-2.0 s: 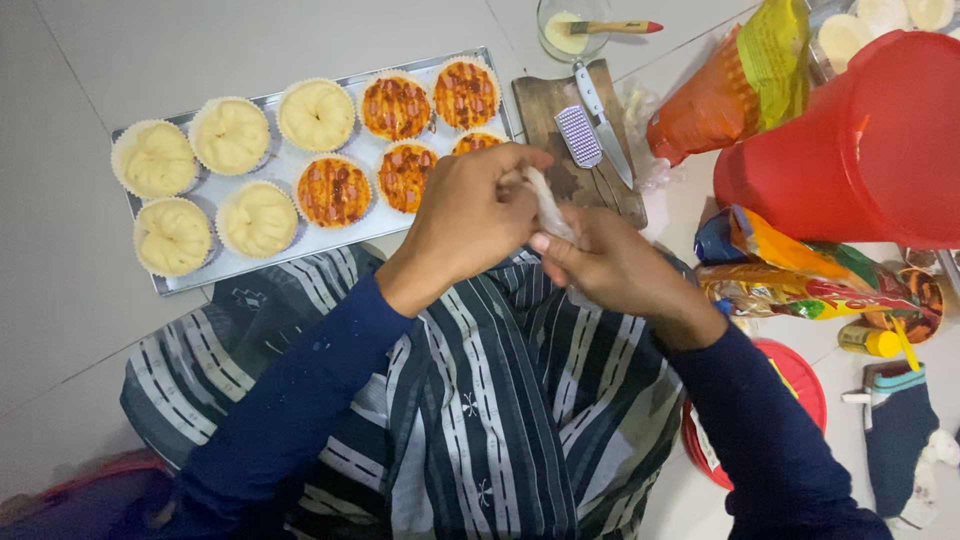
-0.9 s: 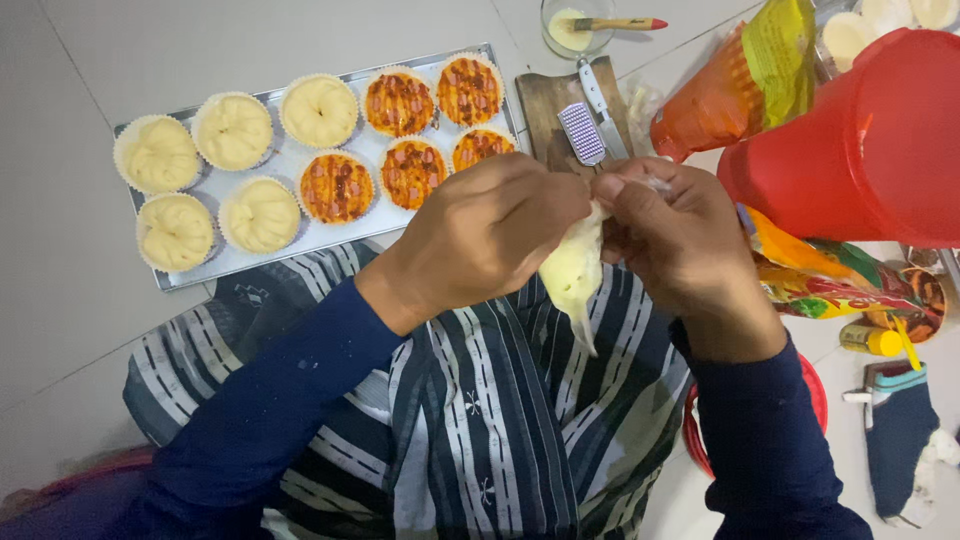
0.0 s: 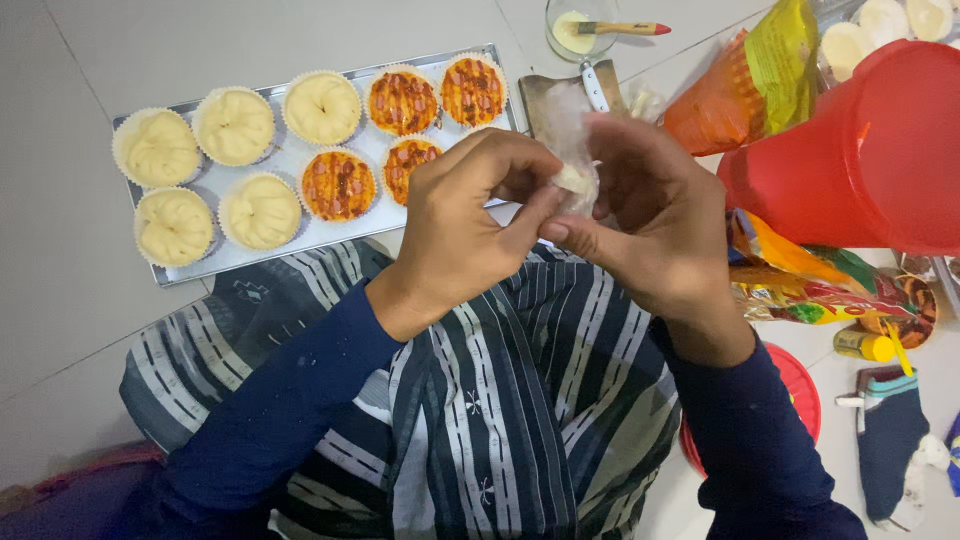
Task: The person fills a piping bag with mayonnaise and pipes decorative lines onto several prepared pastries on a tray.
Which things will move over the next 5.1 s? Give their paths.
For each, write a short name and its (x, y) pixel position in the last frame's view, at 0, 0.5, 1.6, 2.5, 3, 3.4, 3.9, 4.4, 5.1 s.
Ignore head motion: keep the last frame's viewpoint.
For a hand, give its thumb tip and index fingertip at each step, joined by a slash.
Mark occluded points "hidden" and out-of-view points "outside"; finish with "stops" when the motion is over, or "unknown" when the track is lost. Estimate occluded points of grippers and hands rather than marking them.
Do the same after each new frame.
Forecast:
clear piping bag of mayonnaise: (574, 183) (591, 177) (566, 187) (534, 181) (531, 180) (540, 172) (537, 180) (543, 213) (496, 203)
left hand: (552, 183)/(551, 171) (550, 196)/(578, 198) (542, 196)/(540, 190) (522, 181)/(522, 176) (511, 176)/(518, 169) (522, 176)/(528, 168) (515, 183)/(520, 181) (513, 204)/(520, 212) (487, 215)/(501, 199)
right hand: (551, 229)/(588, 124) (599, 158)/(648, 117) (574, 184)/(568, 188) (545, 181)/(544, 170) (545, 185)/(542, 174) (547, 168)/(578, 152) (548, 186)/(600, 152) (544, 214)/(556, 152) (519, 228)/(513, 206)

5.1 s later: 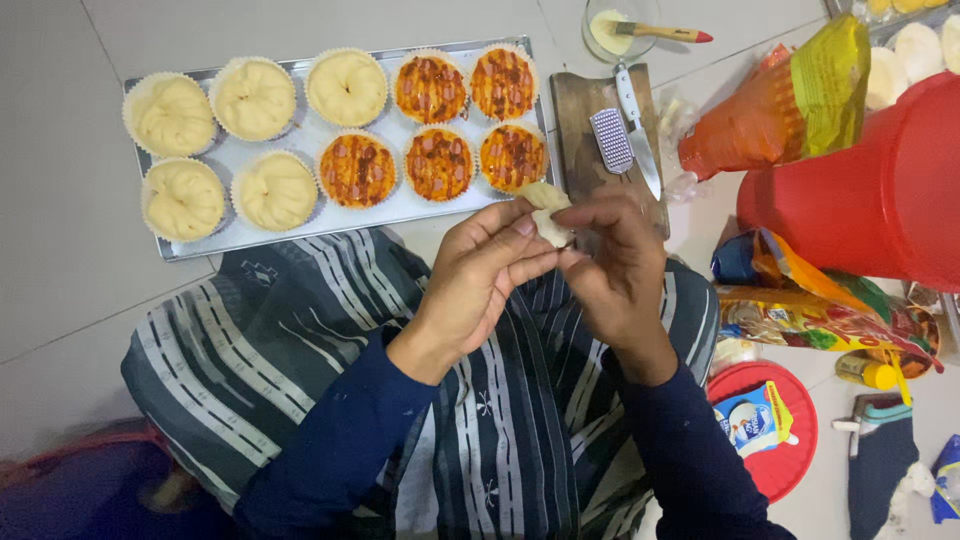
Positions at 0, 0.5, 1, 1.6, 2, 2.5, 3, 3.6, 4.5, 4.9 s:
clear piping bag of mayonnaise: (546, 210) (547, 217) (551, 232) (566, 192) (564, 185) (579, 141) (558, 127) (463, 73) (437, 46) (457, 55)
left hand: (537, 222)/(549, 204) (537, 241)/(538, 223) (545, 256)/(545, 250) (533, 250)/(507, 249) (542, 260)/(509, 253) (531, 254)/(507, 230) (511, 245)/(508, 215) (501, 254)/(508, 252) (494, 239)/(515, 237) (492, 232)/(511, 232)
right hand: (570, 239)/(565, 215) (557, 238)/(576, 240) (557, 229)/(516, 235) (512, 231)/(510, 185) (505, 220)/(515, 155) (528, 190)/(547, 117) (500, 152)/(533, 126) (460, 91)/(448, 56) (433, 65)/(427, 36) (443, 70)/(452, 42)

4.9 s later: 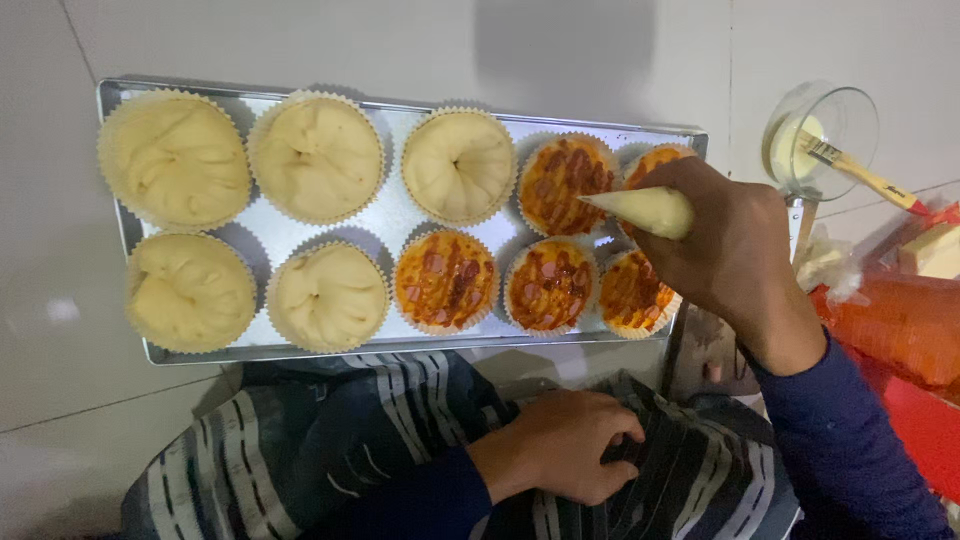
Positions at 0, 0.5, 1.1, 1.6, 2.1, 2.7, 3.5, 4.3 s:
clear piping bag of mayonnaise: (650, 210) (633, 203) (634, 204) (597, 201) (593, 204) (608, 163) (623, 176) (641, 205)
right hand: (621, 221)/(648, 185) (604, 224)/(646, 187) (618, 237)/(621, 171) (593, 224)/(589, 174) (590, 225)/(589, 175) (611, 189)/(610, 145) (622, 200)/(622, 160) (632, 219)/(634, 186)

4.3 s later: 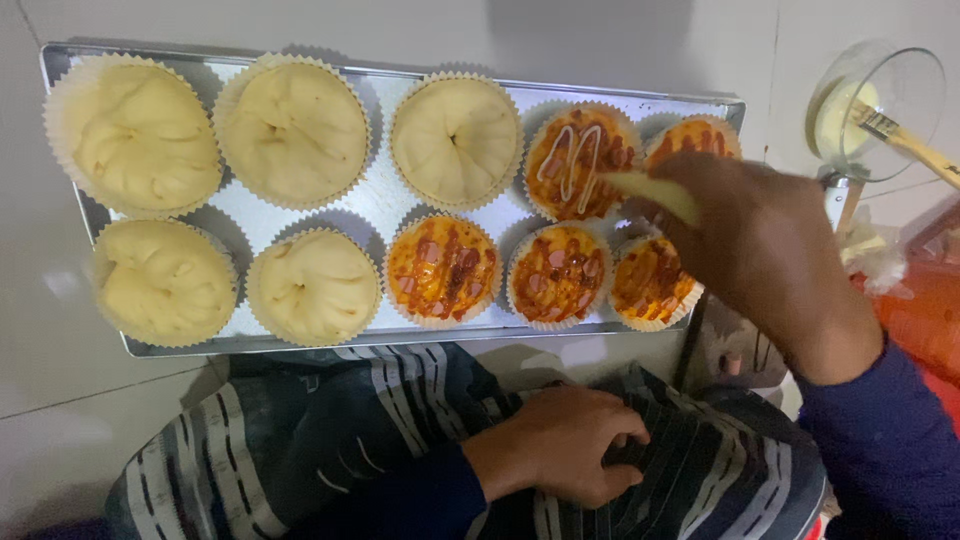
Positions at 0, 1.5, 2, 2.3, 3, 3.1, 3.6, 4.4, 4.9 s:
clear piping bag of mayonnaise: (662, 192) (756, 198) (722, 190) (739, 183) (780, 161) (764, 187) (788, 186) (789, 213) (709, 308)
right hand: (651, 208)/(655, 170) (735, 209)/(748, 175) (710, 201)/(721, 175) (735, 195)/(738, 171) (758, 168)/(773, 153) (747, 193)/(769, 191) (768, 186)/(777, 173) (776, 219)/(783, 195) (699, 317)/(709, 285)

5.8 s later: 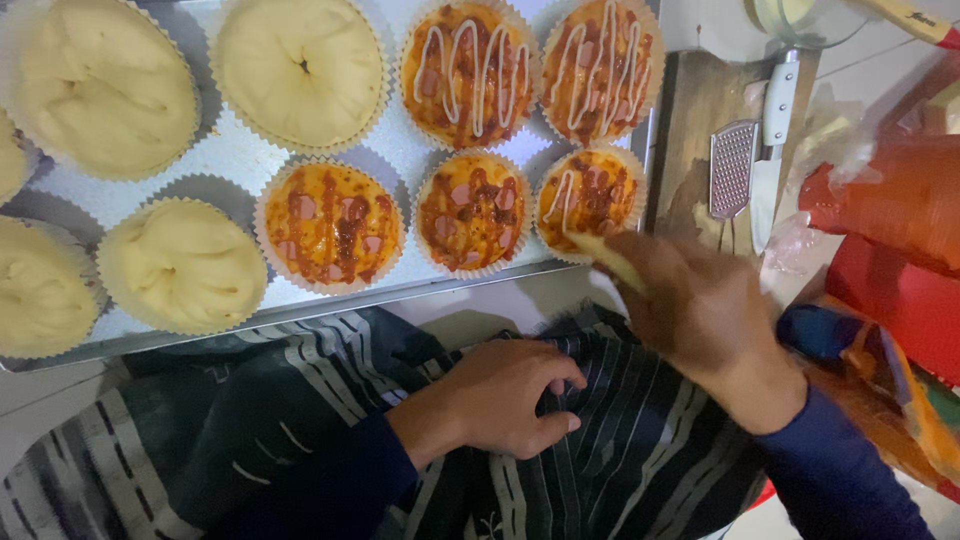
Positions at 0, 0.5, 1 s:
clear piping bag of mayonnaise: (612, 258) (656, 208) (646, 242)
right hand: (616, 271)/(605, 238) (647, 218)/(652, 193) (664, 264)/(646, 228)

